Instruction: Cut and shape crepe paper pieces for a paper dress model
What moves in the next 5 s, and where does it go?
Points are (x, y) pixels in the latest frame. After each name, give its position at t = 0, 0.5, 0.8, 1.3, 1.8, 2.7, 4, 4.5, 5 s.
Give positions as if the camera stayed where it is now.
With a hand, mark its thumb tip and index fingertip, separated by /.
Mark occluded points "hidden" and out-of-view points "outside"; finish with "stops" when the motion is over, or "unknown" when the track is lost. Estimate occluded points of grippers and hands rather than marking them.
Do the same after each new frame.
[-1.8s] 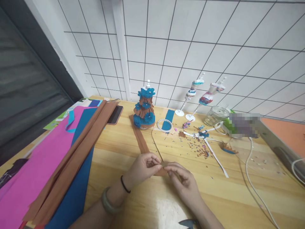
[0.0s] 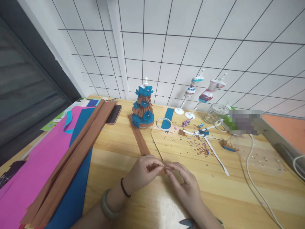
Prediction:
yellow and green thread snips: (192, 224) (192, 224) (192, 224) (192, 224) (192, 224) (192, 224) (192, 224) (192, 224) (198, 214)
left hand: (161, 168)/(164, 170) (160, 167)/(164, 169) (163, 172)/(165, 171) (163, 169)/(165, 167) (161, 168)/(163, 167) (159, 167)/(162, 169) (162, 169)/(163, 168) (159, 161)/(157, 159) (161, 164)/(159, 161)
right hand: (169, 172)/(166, 168) (167, 171)/(164, 169) (166, 171)/(165, 168) (166, 171)/(163, 167) (166, 171)/(162, 167) (167, 171)/(162, 169) (168, 169)/(164, 170) (190, 212)/(183, 192) (202, 224)/(192, 209)

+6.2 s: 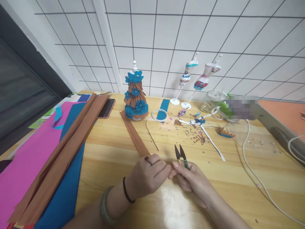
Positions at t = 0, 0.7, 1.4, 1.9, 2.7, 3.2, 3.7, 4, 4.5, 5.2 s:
long brown crepe paper strip: (139, 144) (139, 147) (130, 155) (129, 161) (127, 164) (127, 163) (127, 163) (125, 162) stops
yellow and green thread snips: (184, 162) (186, 166) (185, 168) (184, 164) (179, 166) (179, 166) (180, 165) (175, 164) (175, 169) (174, 169)
left hand: (167, 170)/(167, 174) (164, 172)/(165, 173) (163, 169)/(162, 177) (168, 173)/(162, 180) (166, 164)/(163, 168) (165, 163)/(162, 166) (159, 159)/(159, 160) (156, 155)/(161, 156) (157, 157)/(163, 155) (160, 163)/(165, 160)
right hand: (173, 161)/(171, 177) (171, 172)/(175, 177) (174, 169)/(172, 167) (172, 168)/(170, 163) (167, 172)/(165, 162) (168, 169)/(166, 165) (171, 166)/(167, 161) (177, 165)/(172, 175) (177, 167)/(172, 179) (175, 168)/(171, 180)

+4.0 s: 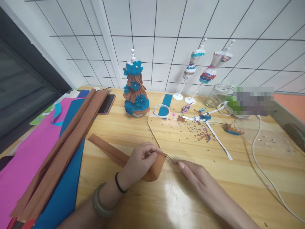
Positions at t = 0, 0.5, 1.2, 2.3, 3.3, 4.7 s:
left hand: (157, 153)/(162, 154) (158, 156)/(164, 154) (162, 162)/(167, 159) (163, 167)/(169, 162) (164, 167)/(170, 162) (168, 172)/(174, 166)
right hand: (180, 164)/(174, 175) (180, 167)/(174, 179) (177, 168)/(173, 180) (177, 167)/(172, 178) (177, 167)/(176, 181) (175, 168)/(173, 183)

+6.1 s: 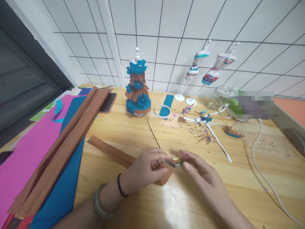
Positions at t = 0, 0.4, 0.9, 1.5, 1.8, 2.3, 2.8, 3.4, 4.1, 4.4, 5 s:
long brown crepe paper strip: (129, 162) (131, 162) (135, 164) (108, 151) (109, 164) stops
small folded brown paper piece: (170, 160) (176, 162) (184, 148) (184, 146) (183, 148) (180, 150) (165, 159) (161, 155) (159, 154) (159, 155) (142, 137)
short blue crepe paper strip: (166, 106) (166, 106) (166, 106) (166, 106) (166, 106) (166, 106) (166, 106) (166, 106) (165, 106) (165, 103) (214, 125)
left hand: (166, 171)/(173, 160) (168, 177)/(174, 159) (146, 167)/(146, 170) (121, 132)/(122, 130) (155, 153)/(158, 153) (154, 153)/(158, 153) (166, 173)/(167, 157) (157, 154)/(160, 157) (157, 154)/(159, 156) (158, 155)/(160, 156) (140, 138)/(143, 140)
right hand: (182, 164)/(178, 155) (180, 164)/(178, 155) (191, 152)/(188, 147) (190, 152)/(187, 147) (189, 151)/(187, 146) (184, 155)/(184, 146) (172, 164)/(167, 158) (174, 138)/(173, 131) (169, 98)/(170, 97) (169, 95)/(170, 95) (210, 113)/(215, 123)

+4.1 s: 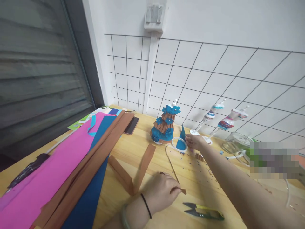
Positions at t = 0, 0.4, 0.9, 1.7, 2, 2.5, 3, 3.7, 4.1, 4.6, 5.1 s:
small folded brown paper piece: (183, 191) (183, 192) (165, 166) (166, 165) (166, 170) stops
short blue crepe paper strip: (182, 139) (184, 136) (242, 172) (193, 176) (221, 179) (207, 196) (196, 193) (186, 183) (185, 180) (188, 181) (186, 181)
left hand: (180, 190)/(182, 194) (181, 192)/(183, 194) (163, 168)/(165, 171) (164, 164)/(166, 169) (163, 170)/(165, 174) (202, 227)/(195, 189) (196, 199)/(193, 206) (193, 188)/(189, 192) (191, 188)/(188, 191) (201, 210)/(195, 200) (196, 196)/(184, 185)
right hand: (187, 132)/(187, 131) (187, 130)/(187, 129) (235, 159)/(242, 170) (194, 162)/(191, 163) (216, 178)/(213, 179) (209, 194)/(202, 197) (210, 206)/(200, 186) (196, 219)/(192, 196) (196, 218)/(190, 217) (198, 213)/(194, 211) (201, 208)/(199, 206)

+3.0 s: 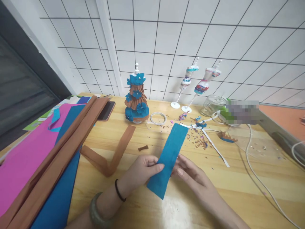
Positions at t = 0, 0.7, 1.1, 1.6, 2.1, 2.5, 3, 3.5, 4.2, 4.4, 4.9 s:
short blue crepe paper strip: (168, 160) (159, 155) (158, 152) stops
left hand: (167, 166)/(167, 171) (165, 157)/(164, 161) (164, 157)/(163, 160) (170, 175)/(168, 166) (167, 164)/(158, 156) (171, 171)/(171, 173) (170, 168)/(168, 171) (170, 168)/(167, 171) (169, 169)/(163, 166) (169, 171)/(163, 165) (170, 170)/(167, 173)
right hand: (179, 169)/(173, 153) (170, 182)/(164, 164) (169, 181)/(163, 182) (171, 176)/(168, 176) (173, 172)/(172, 170) (173, 171)/(173, 169) stops

